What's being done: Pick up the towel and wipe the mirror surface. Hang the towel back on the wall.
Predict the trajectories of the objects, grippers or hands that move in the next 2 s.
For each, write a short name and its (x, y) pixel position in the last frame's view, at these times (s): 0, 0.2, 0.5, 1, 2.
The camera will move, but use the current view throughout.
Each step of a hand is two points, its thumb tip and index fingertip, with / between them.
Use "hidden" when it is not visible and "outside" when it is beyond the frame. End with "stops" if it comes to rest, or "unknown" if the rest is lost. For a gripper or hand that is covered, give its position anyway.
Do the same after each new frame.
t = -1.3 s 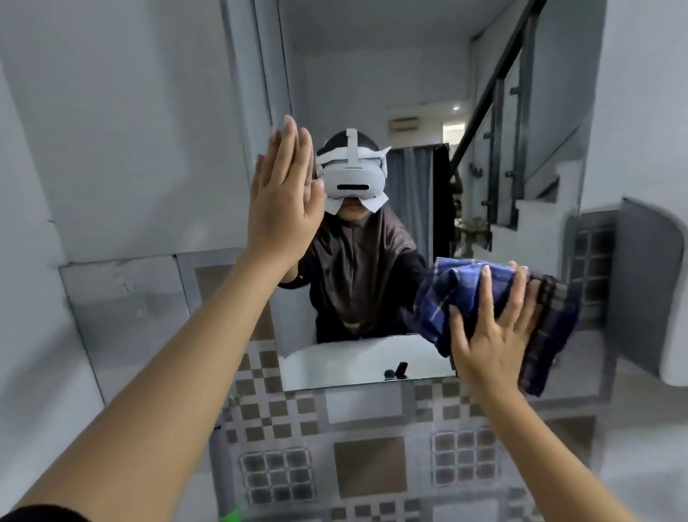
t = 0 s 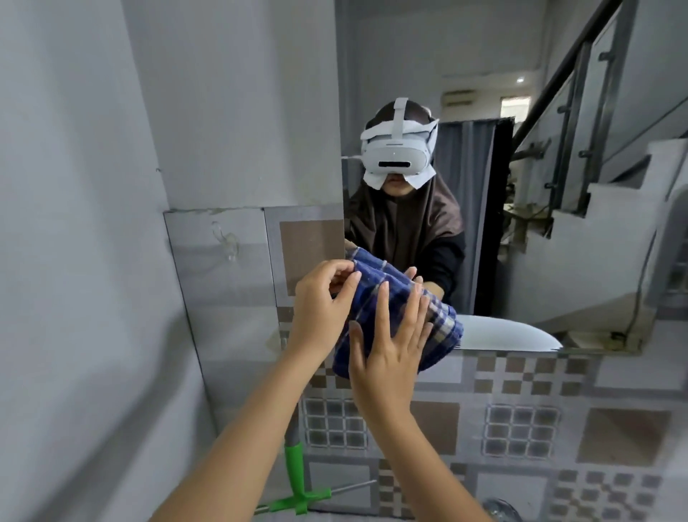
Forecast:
blue plaid towel: (394, 315) (353, 348) (345, 469) outside (213, 265)
left hand: (358, 270)/(356, 263) (364, 287)/(370, 280) (352, 345)/(372, 333) outside/(373, 494) (186, 208)/(193, 201)
right hand: (357, 319)/(386, 282) (389, 322)/(397, 279) (370, 366)/(356, 322) (405, 434)/(412, 435) (269, 234)/(246, 215)

